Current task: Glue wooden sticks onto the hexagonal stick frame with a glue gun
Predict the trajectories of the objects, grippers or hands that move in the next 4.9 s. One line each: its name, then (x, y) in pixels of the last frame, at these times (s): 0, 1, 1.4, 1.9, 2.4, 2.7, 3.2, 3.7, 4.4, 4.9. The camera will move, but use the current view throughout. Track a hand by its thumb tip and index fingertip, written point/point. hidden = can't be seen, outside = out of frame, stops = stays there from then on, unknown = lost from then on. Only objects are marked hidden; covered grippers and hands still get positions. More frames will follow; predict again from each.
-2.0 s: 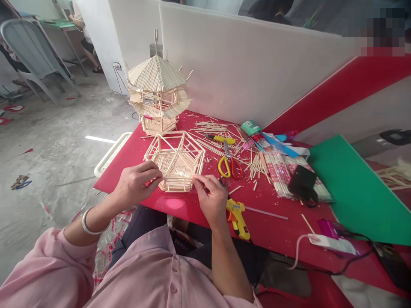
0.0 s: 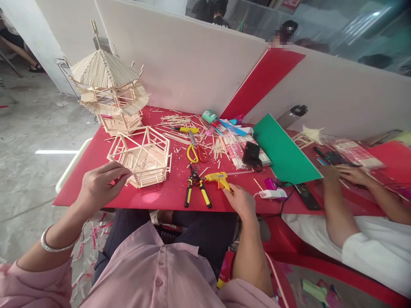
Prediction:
wooden stick: (149, 171) (192, 175) (197, 164) (207, 158) (210, 162) (211, 166) (213, 168) (212, 170) (207, 168) (208, 167)
yellow hot glue gun: (220, 180) (229, 179) stops
black and yellow snips: (195, 181) (197, 177) (204, 185) (209, 188) (206, 181) (206, 182) (205, 184) (204, 185) (205, 190) (210, 191)
left hand: (127, 174)/(131, 176) (183, 185)/(179, 189) (191, 174)/(185, 177) (201, 168)/(194, 172) (197, 171)/(195, 175) (197, 173)/(198, 176) (200, 176)/(196, 185) (203, 179)/(194, 189) (200, 177)/(191, 188) (197, 176)/(195, 184)
right hand: (226, 189)/(227, 186) (199, 193)/(200, 188) (194, 205)/(187, 198) (201, 203)/(196, 185) (201, 195)/(203, 171) (201, 195)/(200, 173) (201, 198)/(198, 175) (202, 198)/(197, 178) (206, 204)/(197, 187) (210, 208)/(201, 200)

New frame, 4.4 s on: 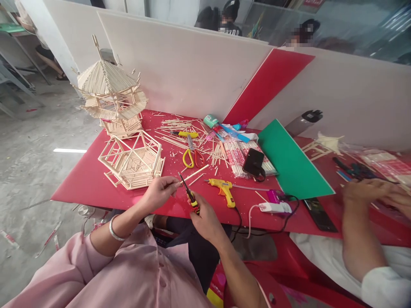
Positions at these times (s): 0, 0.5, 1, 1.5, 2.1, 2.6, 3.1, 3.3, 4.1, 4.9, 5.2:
wooden stick: (193, 175) (196, 173) (194, 175) (195, 178) (192, 175) (176, 174) (167, 186) (164, 190) (161, 194) stops
black and yellow snips: (191, 197) (194, 198) (192, 192) (192, 192) (194, 199) (195, 192) (197, 219) (188, 203) (182, 192) stops
left hand: (184, 183)/(176, 194) (183, 181)/(181, 190) (179, 183)/(175, 192) (181, 185)/(177, 195) (179, 182)/(174, 193) (179, 172)/(179, 164) (170, 183)/(170, 184) (166, 188)/(167, 190) (165, 190)/(165, 197) (164, 191)/(163, 198) (162, 194)/(163, 202)
right hand: (194, 211)/(187, 193) (197, 215)/(189, 207) (196, 206)/(194, 183) (195, 205)/(193, 186) (199, 212)/(191, 198) (198, 215)/(185, 202) (196, 238)/(183, 222) (187, 210)/(195, 197) (215, 191)/(214, 189) (179, 154)/(178, 154) (181, 135)/(181, 130)

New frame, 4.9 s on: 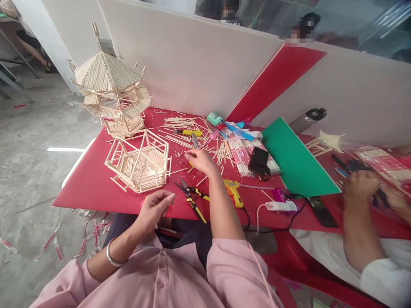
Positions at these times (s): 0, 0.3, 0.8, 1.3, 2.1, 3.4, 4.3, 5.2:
wooden stick: (171, 198) (171, 201) (172, 201) (177, 185) (186, 173) (152, 186) (156, 192) (177, 179)
yellow utility knife: (190, 133) (182, 132) (190, 112) (207, 200) (214, 189) (177, 178) (186, 181) (183, 174)
left hand: (176, 195)/(174, 202) (174, 199)/(173, 206) (176, 198)/(174, 206) (188, 182)/(187, 182) (191, 160)/(192, 167) (149, 192)/(151, 201) (156, 195)/(160, 192) (148, 202)/(140, 216)
right hand: (186, 155)/(184, 154) (185, 133)/(185, 128) (187, 111)/(185, 112) (208, 189)/(196, 192) (214, 191)/(204, 188) (188, 178)/(185, 165) (188, 188)/(186, 171) (187, 175)/(185, 178)

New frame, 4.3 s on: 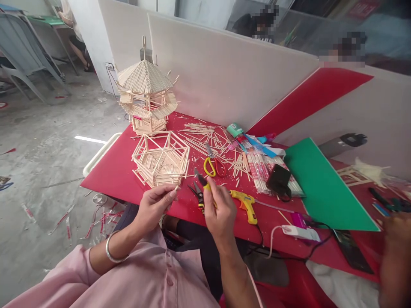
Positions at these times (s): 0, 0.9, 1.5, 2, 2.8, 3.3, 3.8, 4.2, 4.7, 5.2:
wooden stick: (176, 189) (196, 181) (178, 186) (160, 165) (169, 172) stops
yellow hot glue gun: (246, 202) (246, 202) (246, 202) (246, 201) (242, 201) (222, 194) (218, 193) (217, 194) (216, 194) (239, 192)
left hand: (177, 192)/(178, 190) (166, 197)/(156, 209) (165, 187)/(173, 188) (160, 168)/(157, 170) (163, 169)/(164, 174) stops
right hand: (206, 191)/(206, 175) (208, 178)/(203, 181) (182, 185)/(176, 184) (245, 211)/(252, 205) (234, 212)/(235, 209) (218, 205)/(217, 199) (213, 204)/(213, 196) (212, 204)/(212, 197) (211, 204)/(212, 198) (235, 195)/(234, 201)

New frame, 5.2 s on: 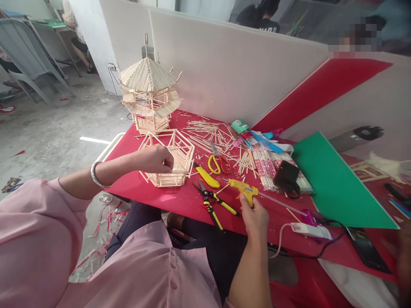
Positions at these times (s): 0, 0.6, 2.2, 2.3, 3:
wooden stick: (175, 172) (176, 170) (179, 172) (179, 172) (209, 167)
yellow hot glue gun: (246, 190) (252, 196) stops
scissors with yellow and red handles: (217, 159) (218, 159) (222, 160) (222, 163) (215, 194)
left hand: (167, 169)/(167, 173) (166, 168)/(166, 172) (167, 168)/(177, 171) (168, 168)/(176, 172) (202, 172)/(212, 164)
right hand: (242, 193)/(240, 199) (223, 171)/(224, 166) (215, 152)/(216, 152) unknown

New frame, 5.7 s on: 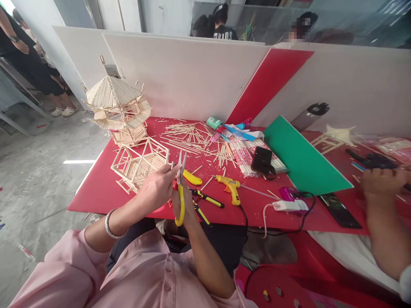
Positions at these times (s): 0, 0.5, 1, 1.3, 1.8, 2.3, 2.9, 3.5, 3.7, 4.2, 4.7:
wooden stick: (173, 166) (163, 167) (152, 176) (152, 178) (151, 178) (155, 178) (155, 179) (151, 180) stops
scissors with yellow and red handles: (180, 188) (194, 170) (189, 155) (189, 156) stops
left hand: (169, 179)/(180, 169) (155, 171)/(157, 173) (146, 178)/(146, 178) (147, 178)/(147, 179) (145, 179)/(144, 180) (145, 180)/(146, 181) (145, 180)/(146, 182) (148, 169)/(147, 173) (136, 169)/(138, 172) (134, 181)/(137, 181) (134, 180)/(137, 182)
right hand: (174, 189)/(171, 182) (186, 166)/(187, 167) (189, 155)/(188, 157) (190, 154)/(191, 156) (179, 160)/(179, 157) (162, 178)/(160, 171) (160, 176)/(160, 175) stops

